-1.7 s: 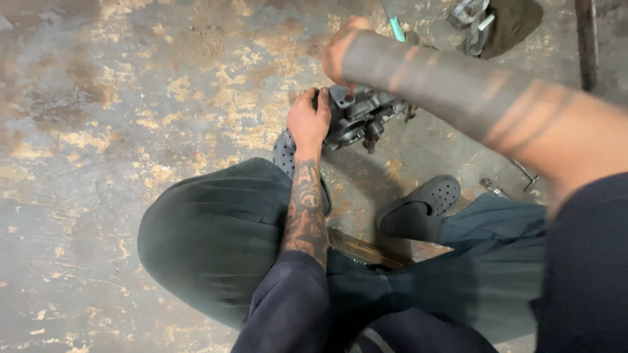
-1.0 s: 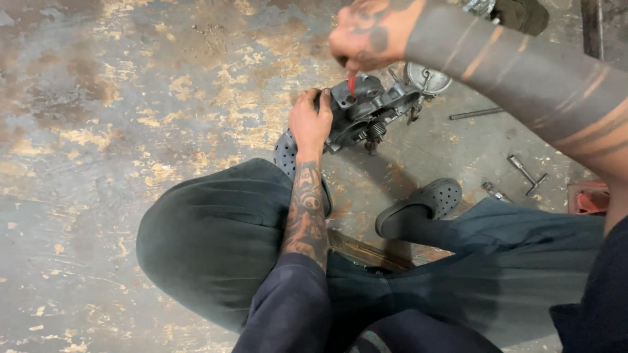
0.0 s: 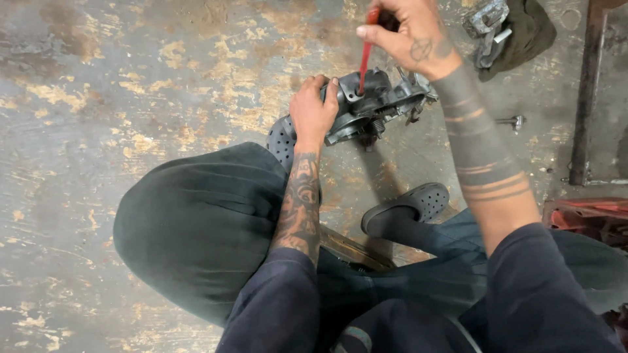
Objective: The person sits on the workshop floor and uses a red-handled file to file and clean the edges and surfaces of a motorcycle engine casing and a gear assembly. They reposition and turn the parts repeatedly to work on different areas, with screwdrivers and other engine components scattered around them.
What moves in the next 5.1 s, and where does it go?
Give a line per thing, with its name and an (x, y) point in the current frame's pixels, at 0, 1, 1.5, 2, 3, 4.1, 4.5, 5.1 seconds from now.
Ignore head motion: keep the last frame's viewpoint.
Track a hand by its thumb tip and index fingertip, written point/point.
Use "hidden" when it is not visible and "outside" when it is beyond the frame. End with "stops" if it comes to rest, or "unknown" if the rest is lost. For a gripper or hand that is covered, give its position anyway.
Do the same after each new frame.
red-handled file: (367, 54) (366, 66) (369, 70) (361, 69) (361, 68) (364, 58) (370, 58) (444, 99)
grey metal engine casing with gear assembly: (365, 106) (366, 109) (359, 107) (361, 110) (360, 107) (352, 111) (359, 111) (364, 115)
right hand: (363, 32)/(368, 25) (359, 53)/(369, 49) (365, 50)/(370, 50) (359, 64)/(360, 52) (359, 58)/(360, 52) (358, 28)/(382, 42) (373, 58)/(372, 48) (489, 84)/(498, 85)

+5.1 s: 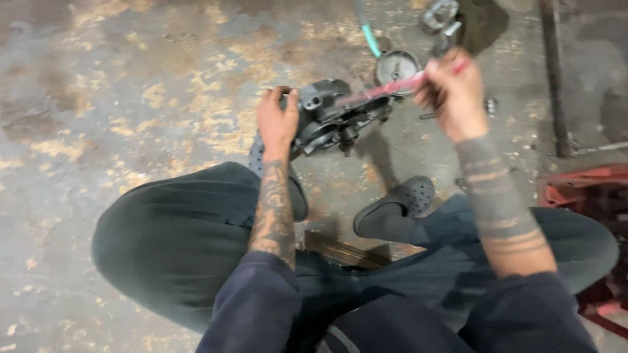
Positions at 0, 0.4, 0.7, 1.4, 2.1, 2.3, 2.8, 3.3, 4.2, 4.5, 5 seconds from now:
red-handled file: (397, 86) (401, 106) (396, 88) (354, 131) (367, 115) (383, 123) (400, 104) (372, 109) (360, 106) (370, 122) (362, 124)
left hand: (295, 94)/(290, 93) (308, 107)/(299, 94) (318, 113)/(309, 93) (318, 117)/(310, 93) (316, 119)/(307, 94) (316, 118)/(306, 94) (316, 120)/(305, 95) (315, 120)/(305, 96) stops
right hand: (433, 66)/(442, 65) (439, 118)/(435, 118) (407, 120)/(405, 103) (365, 147)/(362, 141) (378, 135)/(375, 129) (388, 137)/(386, 133) (408, 121)/(402, 118) (382, 126)/(376, 118) (374, 124)/(370, 116) (383, 140)/(377, 135) (375, 141)/(371, 138)

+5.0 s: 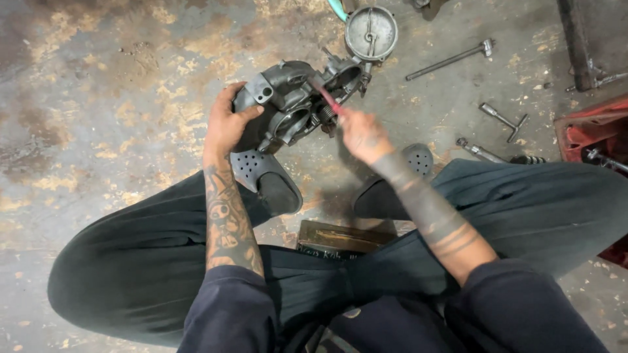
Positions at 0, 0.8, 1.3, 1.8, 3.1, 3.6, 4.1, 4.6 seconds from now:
red-handled file: (329, 99) (340, 100) (324, 107) (315, 116) (318, 121) (339, 108) (302, 136) (319, 129)
right hand: (345, 116)/(343, 112) (350, 113)/(345, 118) (334, 125)/(333, 122) (329, 134)/(326, 131) (338, 128)/(342, 129) (349, 119)/(353, 128) (316, 139)/(317, 138) (325, 136)/(334, 141)

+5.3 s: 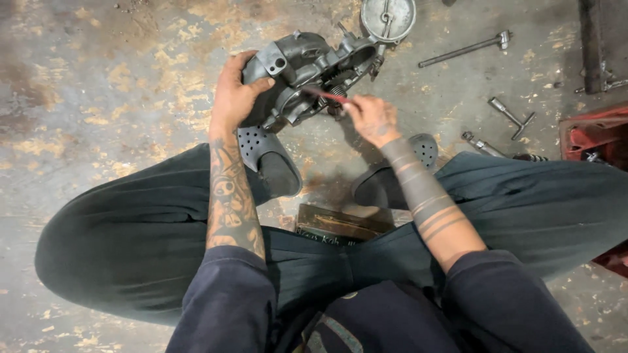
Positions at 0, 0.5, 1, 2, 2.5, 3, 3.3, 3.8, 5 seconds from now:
red-handled file: (332, 96) (352, 101) (350, 91) (371, 101) (362, 103) (372, 97) (364, 102) (366, 102) (364, 92)
left hand: (267, 84)/(256, 53) (268, 83)/(256, 52) (267, 81)/(257, 51) (265, 85)/(256, 54) (265, 82)/(255, 50) (266, 82)/(256, 52) (265, 83)/(255, 51) (266, 84)/(257, 52) (324, 53)/(324, 50)
right hand: (346, 102)/(352, 106) (362, 107)/(362, 107) (357, 107)/(358, 123) (382, 113)/(381, 118) (370, 118)/(372, 121) (380, 117)/(383, 120) (375, 118)/(376, 120) (376, 117)/(373, 119) (369, 114)/(371, 91)

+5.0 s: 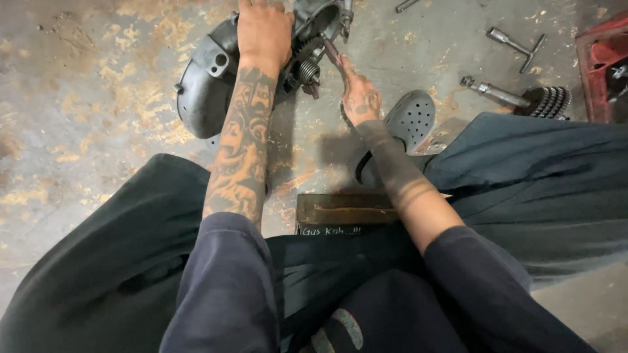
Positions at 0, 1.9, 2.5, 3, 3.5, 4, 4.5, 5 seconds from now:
red-handled file: (338, 58) (330, 55) (324, 51) (327, 49) (327, 56) (326, 42) (328, 47) (292, 98)
left hand: (281, 27)/(281, 23) (281, 15)/(278, 15) (276, 18)/(276, 17) stops
right hand: (349, 81)/(344, 55) (338, 67)/(331, 46) (334, 60)/(328, 39) (339, 65)/(327, 44) (340, 69)/(327, 47) (335, 57)/(321, 40) (337, 57)/(327, 41) (302, 98)/(297, 94)

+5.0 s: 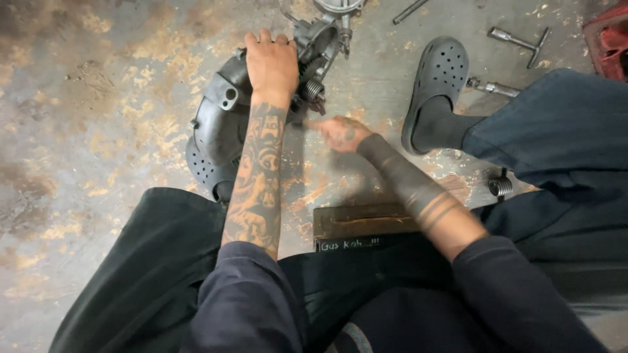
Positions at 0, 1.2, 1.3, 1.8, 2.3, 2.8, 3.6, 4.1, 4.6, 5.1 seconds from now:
red-handled file: (305, 125) (337, 93) (339, 92) (330, 111) (316, 111) (316, 113) (306, 108) (314, 121) (309, 112) (307, 122)
left hand: (286, 53)/(284, 51) (289, 47)/(286, 47) (287, 49)/(286, 48) (290, 43)/(288, 44) (292, 43)/(291, 41) (277, 69)/(252, 37) (263, 63)/(252, 48) (261, 68)/(260, 46) (262, 69)/(256, 50) (262, 66)/(247, 55)
right hand: (315, 124)/(309, 119) (354, 104)/(344, 88) (352, 101)/(343, 93) (337, 120)/(336, 121) (327, 125)/(311, 109) (332, 127)/(316, 110) (319, 111)/(304, 92) (325, 126)/(320, 118) (320, 126)/(313, 118) (320, 129)/(315, 120)

